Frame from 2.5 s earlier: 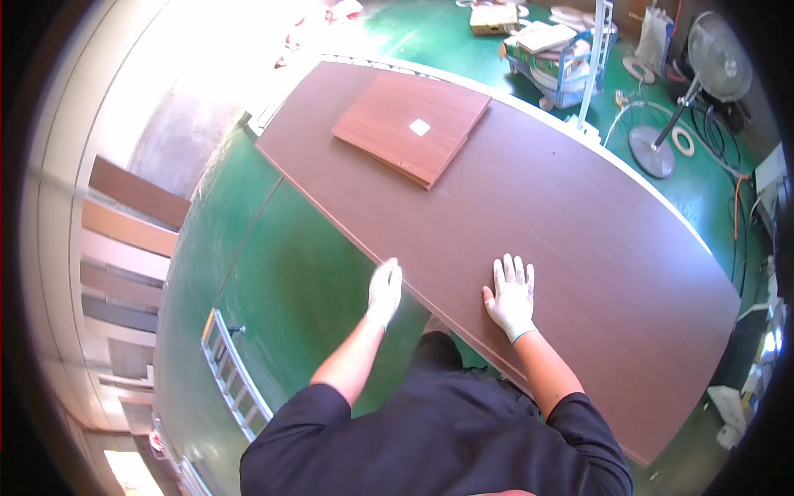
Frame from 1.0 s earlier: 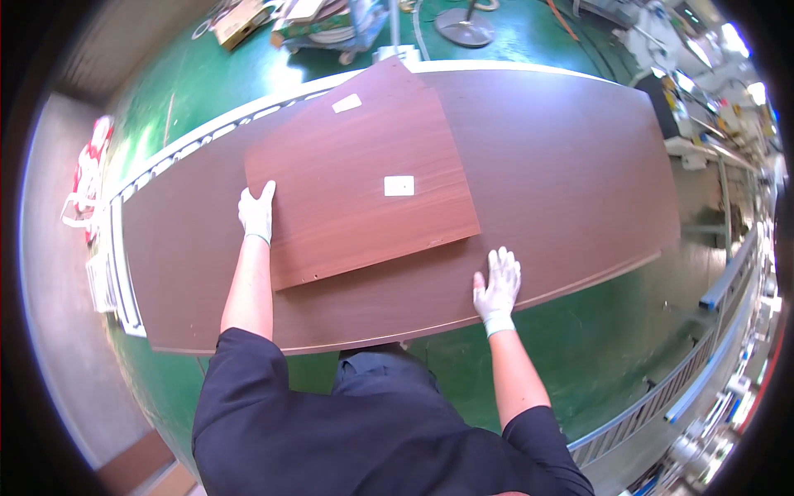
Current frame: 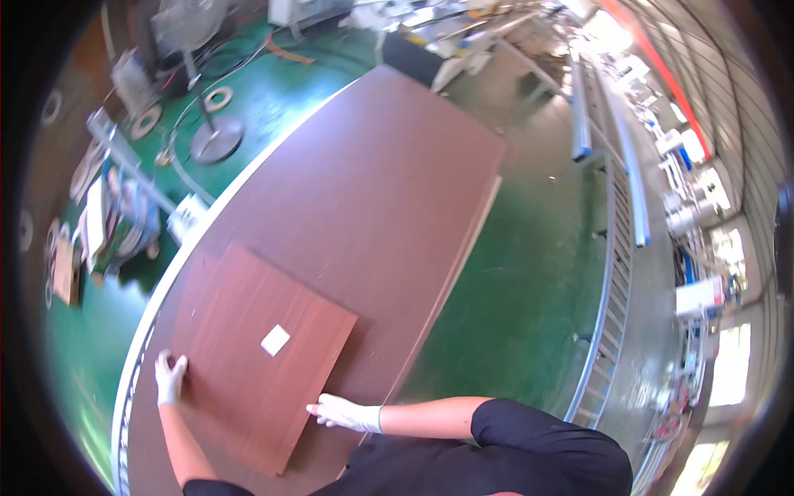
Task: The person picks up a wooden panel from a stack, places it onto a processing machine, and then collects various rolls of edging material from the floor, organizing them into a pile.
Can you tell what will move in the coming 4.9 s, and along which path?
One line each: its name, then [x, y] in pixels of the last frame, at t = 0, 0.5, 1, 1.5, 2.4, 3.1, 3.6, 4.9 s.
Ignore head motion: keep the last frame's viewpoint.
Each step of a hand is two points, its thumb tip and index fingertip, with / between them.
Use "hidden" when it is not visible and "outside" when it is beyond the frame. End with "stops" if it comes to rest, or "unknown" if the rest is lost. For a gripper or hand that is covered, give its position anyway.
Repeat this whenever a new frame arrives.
wide reddish-brown wooden panel: [264, 356] [323, 296] [396, 235] [435, 170] [417, 156] [451, 110] [471, 93] [479, 42]
medium reddish-brown wooden panel: [173, 296] [173, 296] [173, 296] [407, 306] [442, 177] [372, 136] stops
left hand: [183, 360]/[171, 353] [230, 315]/[221, 322] [318, 267]/[285, 277] [382, 219]/[352, 242] [447, 184]/[447, 211] [455, 142]/[454, 152] [473, 186]/[460, 190] [471, 61]/[469, 70]
right hand: [306, 407]/[311, 404] [385, 317]/[372, 315] [449, 266]/[431, 258] [484, 182]/[463, 186] [482, 123]/[470, 123] [449, 108]/[442, 116] [476, 87]/[471, 96] [487, 55]/[481, 57]

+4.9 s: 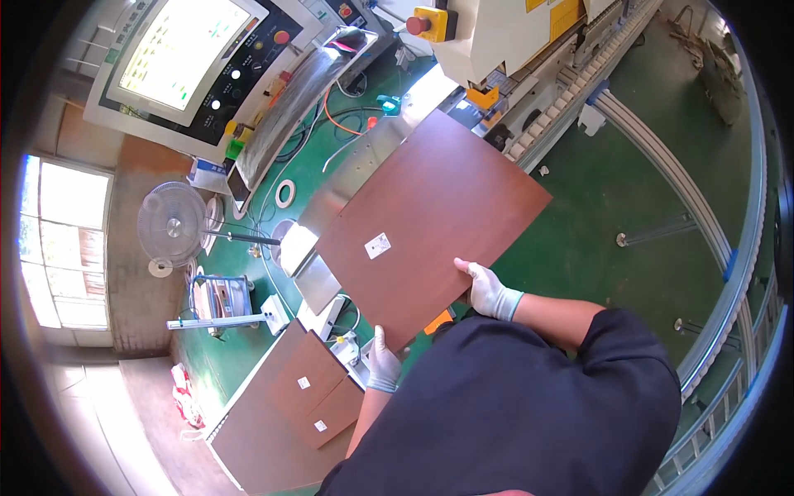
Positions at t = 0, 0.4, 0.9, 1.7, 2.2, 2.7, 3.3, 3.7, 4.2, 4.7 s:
wide reddish-brown wooden panel: [432, 229] [459, 178] [473, 161] [360, 342] stops
medium reddish-brown wooden panel: [305, 377] [305, 377] [305, 377] [305, 377] [312, 366] [307, 364] [265, 331] [352, 251] [402, 272] [392, 268]
left hand: [376, 325]/[392, 321] [398, 340]/[414, 337] [383, 341]/[384, 338] [364, 411]/[377, 413] [364, 412]/[382, 405] [297, 408]/[295, 390] [231, 362]/[236, 336] [291, 283]/[295, 275] [344, 290]/[340, 284] [343, 336]/[356, 330]
right hand: [455, 261]/[444, 265] [523, 195]/[509, 193] [540, 183]/[526, 179] [397, 341]/[403, 341] [327, 347]/[334, 344] [309, 381]/[309, 370] [359, 355]/[359, 343] [366, 330]/[368, 320] [436, 268]/[427, 263] [429, 265]/[424, 270]

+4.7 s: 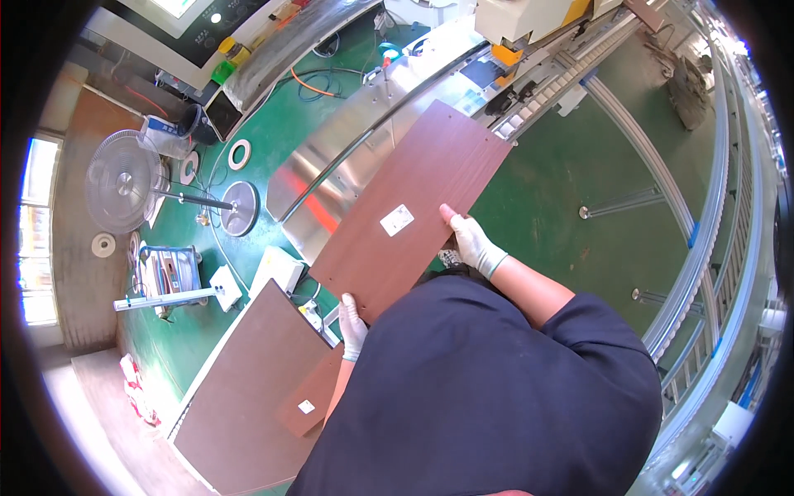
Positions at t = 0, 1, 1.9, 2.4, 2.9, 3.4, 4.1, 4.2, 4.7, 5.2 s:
medium reddish-brown wooden panel: [409, 208] [443, 121] [513, 72] [547, 57] [547, 57] hidden hidden hidden hidden hidden
narrow reddish-brown wooden panel: [313, 397] [313, 397] [313, 397] [313, 397] [317, 396] [292, 410] [299, 383] [300, 367] [337, 223] [301, 179]
left hand: [344, 293]/[354, 287] [358, 212]/[372, 219] [448, 195]/[438, 175] [335, 326]/[337, 322] [342, 394]/[350, 398] [313, 392]/[320, 377] [246, 366]/[252, 374] [238, 359]/[247, 370] [205, 299]/[215, 317] [214, 283]/[230, 305]
right hand: [450, 206]/[438, 214] [474, 141]/[475, 162] [517, 105]/[522, 117] [489, 140]/[491, 135] [380, 321]/[374, 309] [334, 366]/[347, 361] [410, 289]/[393, 281] [422, 270]/[400, 260] [479, 187]/[467, 156] [463, 131]/[447, 113]

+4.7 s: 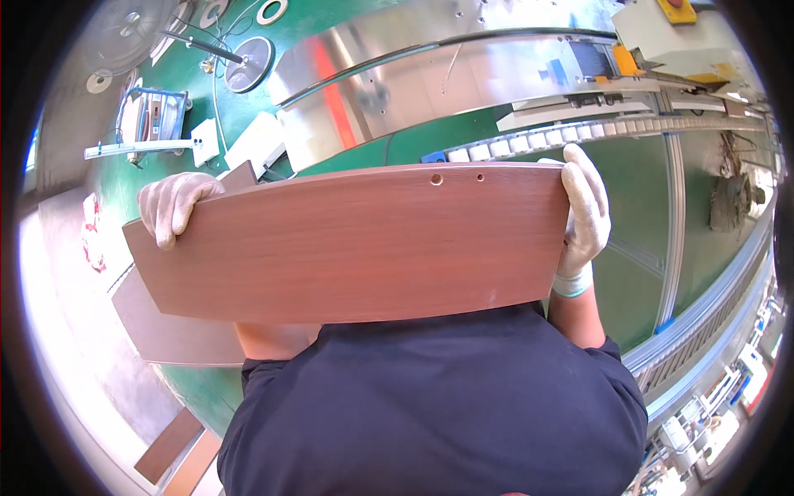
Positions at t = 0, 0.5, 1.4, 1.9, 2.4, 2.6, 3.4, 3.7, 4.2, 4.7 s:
narrow reddish-brown wooden panel: [354, 246] [279, 62] [450, 56] [551, 24] [667, 34] [678, 40] hidden hidden hidden hidden
left hand: [147, 212]/[156, 235] [161, 191]/[176, 223] [324, 168]/[362, 156] [366, 156]/[345, 110] [438, 124]/[419, 75] [486, 111]/[471, 64] [467, 119]/[455, 72] [475, 112]/[464, 67] [364, 185]/[342, 155] [323, 295]/[283, 290]
right hand: [544, 201]/[557, 164] [559, 120]/[555, 90] [568, 109]/[559, 113] [586, 109]/[572, 98] [571, 107]/[573, 95] [581, 97]/[594, 98] [577, 104]/[586, 99] [575, 96]/[567, 88] [574, 91]/[569, 87] [460, 129]/[469, 114]

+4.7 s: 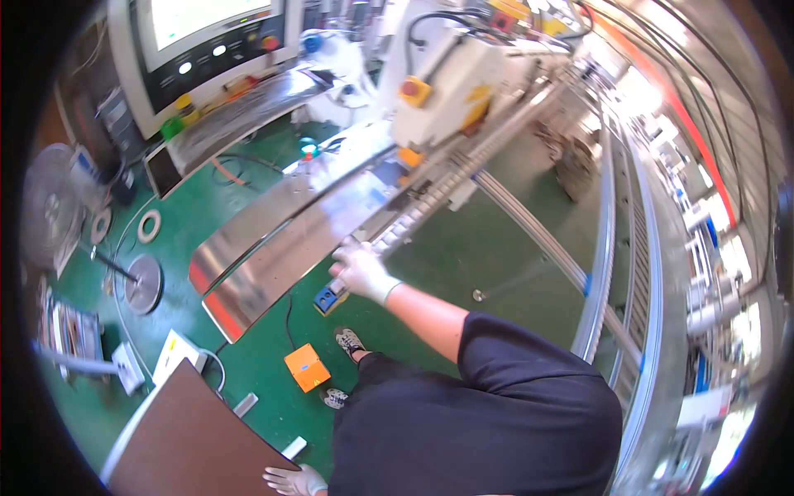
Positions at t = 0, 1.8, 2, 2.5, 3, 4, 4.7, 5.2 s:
large dark brown board: [192, 446] [192, 446] [192, 446] [192, 446] [192, 446] [192, 446] [192, 446] outside
left hand: [299, 464]/[261, 469] outside outside outside outside/[516, 495] outside outside outside
right hand: [332, 271]/[334, 258] [515, 463]/[514, 452] [529, 485]/[531, 474] [594, 467]/[601, 460] [608, 474]/[621, 469] outside/[531, 491] outside/[386, 487] [335, 458]/[345, 449]

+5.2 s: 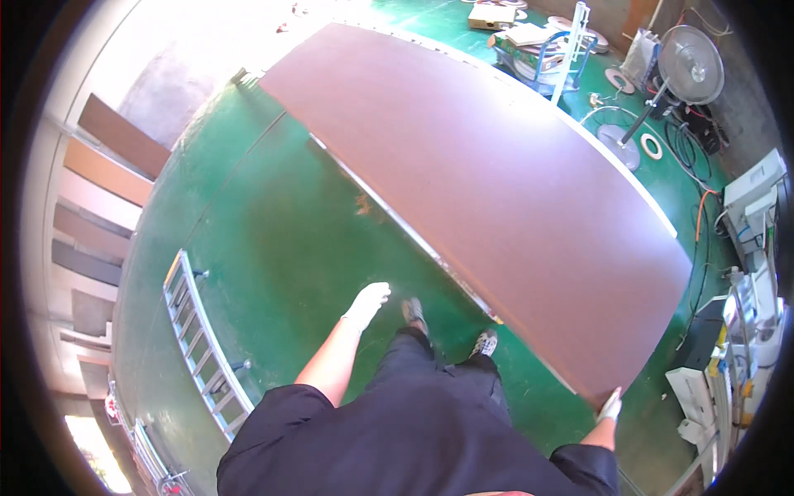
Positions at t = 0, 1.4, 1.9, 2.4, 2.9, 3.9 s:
large dark brown board: [484, 186] [396, 256] [369, 184] [378, 182] [367, 183] [344, 304]
left hand: [385, 287]/[389, 285] [296, 208]/[309, 222] [294, 211]/[310, 228] [284, 161]/[295, 172] [283, 167]/[293, 176] [289, 260]/[303, 277]
right hand: [622, 388]/[612, 391] [405, 456]/[402, 465] [435, 219]/[466, 218] [433, 153]/[463, 156] [434, 178]/[466, 186] [427, 449]/[429, 455]

